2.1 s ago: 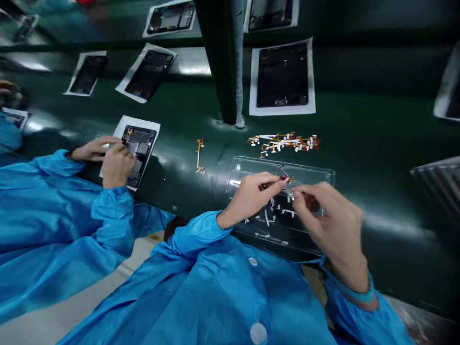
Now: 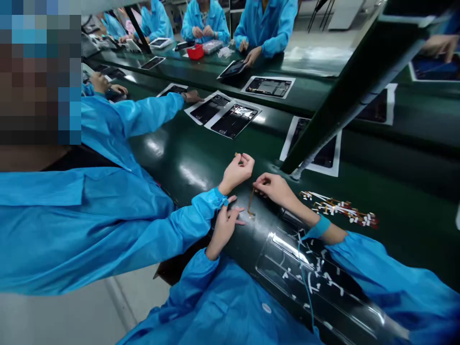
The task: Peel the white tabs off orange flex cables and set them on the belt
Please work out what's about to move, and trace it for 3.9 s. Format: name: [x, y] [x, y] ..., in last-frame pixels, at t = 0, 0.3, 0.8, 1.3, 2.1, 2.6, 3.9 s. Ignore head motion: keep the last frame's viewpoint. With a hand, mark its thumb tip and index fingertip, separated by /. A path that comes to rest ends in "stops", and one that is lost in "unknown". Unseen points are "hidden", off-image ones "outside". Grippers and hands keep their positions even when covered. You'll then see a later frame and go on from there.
orange flex cable: hidden hidden [329, 209] [367, 218] [384, 279] [357, 267] [359, 275]
right hand: [251, 181]/[255, 184] [322, 186]/[322, 187] [334, 213]/[335, 211] [389, 220]/[383, 219] [391, 289]/[383, 284] [361, 277]/[351, 268] [366, 275]/[348, 266]

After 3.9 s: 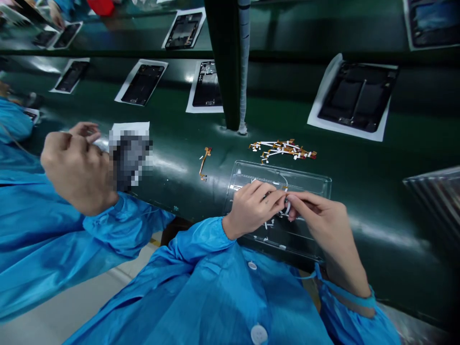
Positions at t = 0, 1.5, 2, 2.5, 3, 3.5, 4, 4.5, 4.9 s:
orange flex cable: [286, 201] [284, 202] [321, 201] [296, 201] [287, 195] [281, 196] [274, 189] [274, 187] [276, 186]
left hand: [283, 197]/[283, 195] [282, 197]/[281, 198] [267, 191]/[271, 185] [296, 206]/[295, 197] [292, 199]/[291, 195] [290, 197]/[288, 197] [289, 190]/[284, 194] [281, 187]/[284, 195] [281, 189]/[286, 193]
right hand: [289, 199]/[282, 197] [284, 205]/[281, 204] [330, 214]/[324, 193] [300, 208]/[296, 179] [301, 199]/[298, 187] [297, 196]/[299, 198] [290, 197]/[290, 199] [294, 200]/[294, 204] [286, 198]/[283, 189]

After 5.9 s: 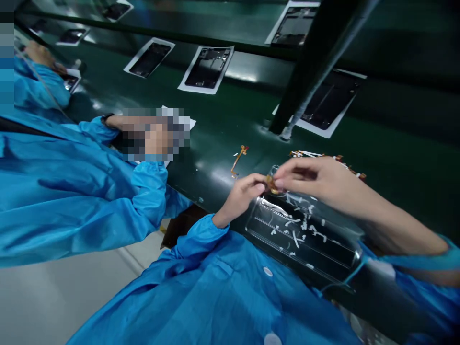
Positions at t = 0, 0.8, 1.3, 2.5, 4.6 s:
orange flex cable: [269, 182] [238, 165] [241, 156] stops
left hand: [267, 186]/[271, 188] [230, 183]/[237, 180] [226, 178]/[231, 176] [234, 154]/[239, 154] [220, 224]/[220, 207]
right hand: [273, 182]/[272, 183] [234, 154]/[236, 157] [244, 150]/[248, 152] [258, 164]/[254, 152] [303, 225]/[294, 206]

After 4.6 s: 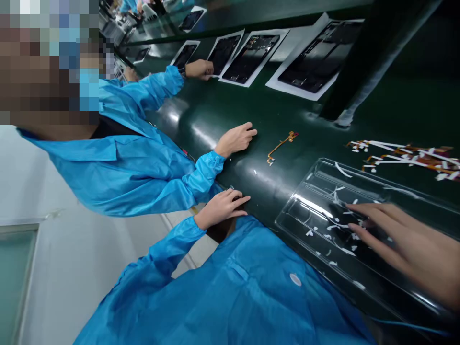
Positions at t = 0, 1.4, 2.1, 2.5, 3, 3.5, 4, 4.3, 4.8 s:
orange flex cable: hidden hidden [393, 156] [389, 159] [393, 156] outside [424, 156] [434, 155] [413, 192]
orange flex cable: hidden hidden hidden hidden hidden hidden hidden [399, 167] [416, 165]
left hand: [247, 213]/[249, 197] [303, 203]/[304, 202] [345, 178]/[339, 174] [346, 181]/[338, 181] [346, 182]/[336, 183] [344, 178]/[330, 182] [349, 180]/[334, 186] [354, 178]/[344, 183] [404, 189]/[406, 186]
right hand: [355, 232]/[344, 208] outside [398, 161]/[387, 163] [398, 156]/[394, 161] [397, 158]/[395, 157] outside [435, 152]/[426, 157] [449, 150]/[442, 155] [430, 197]/[418, 200]

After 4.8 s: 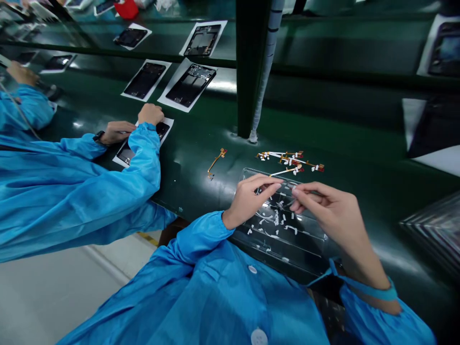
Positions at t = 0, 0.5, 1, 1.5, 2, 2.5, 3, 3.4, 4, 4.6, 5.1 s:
orange flex cable: [287, 190] [286, 199] [282, 199] [286, 201] [282, 198] [276, 193] [275, 194] [273, 197] [289, 205] [342, 218] [300, 212]
left hand: [284, 189]/[285, 186] [283, 193]/[284, 193] [277, 194]/[280, 194] [281, 199]/[282, 199] [271, 195]/[272, 196] [275, 189]/[276, 192] [284, 197]/[282, 192] [278, 195]/[275, 184] [289, 204]/[286, 203] [280, 206]/[286, 197] [300, 214]/[299, 213]
right hand: [293, 193]/[292, 193] [290, 201]/[288, 199] [288, 203]/[286, 202] [288, 201]/[284, 202] [291, 201]/[288, 203] [288, 208]/[285, 208] [287, 209]/[285, 203] [289, 208]/[287, 206] [292, 210]/[286, 208] [331, 223]/[340, 189] [307, 220]/[302, 194]

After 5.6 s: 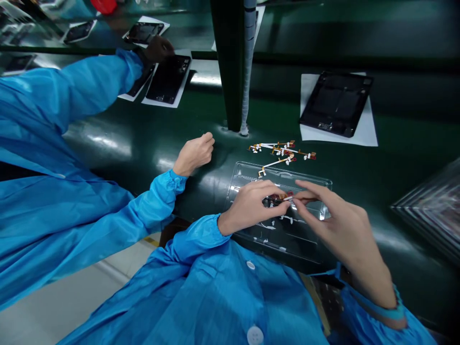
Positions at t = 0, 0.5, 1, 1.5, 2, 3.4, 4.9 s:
orange flex cable: [286, 198] [281, 196] [274, 185] [279, 189] [269, 187] [192, 155] [192, 155]
orange flex cable: [276, 163] [276, 163] [276, 163] [276, 163] [276, 163] [261, 165] [283, 228]
left hand: [291, 202]/[287, 201] [291, 198]/[286, 202] [284, 187]/[285, 193] [282, 189]/[286, 194] [272, 190]/[277, 190] [190, 179]/[196, 179] [277, 217]/[278, 211]
right hand: [298, 203]/[293, 182] [296, 199]/[295, 201] [293, 201]/[292, 205] [290, 197]/[288, 192] [309, 200]/[312, 208] [260, 170]/[265, 169] [286, 222]/[285, 218]

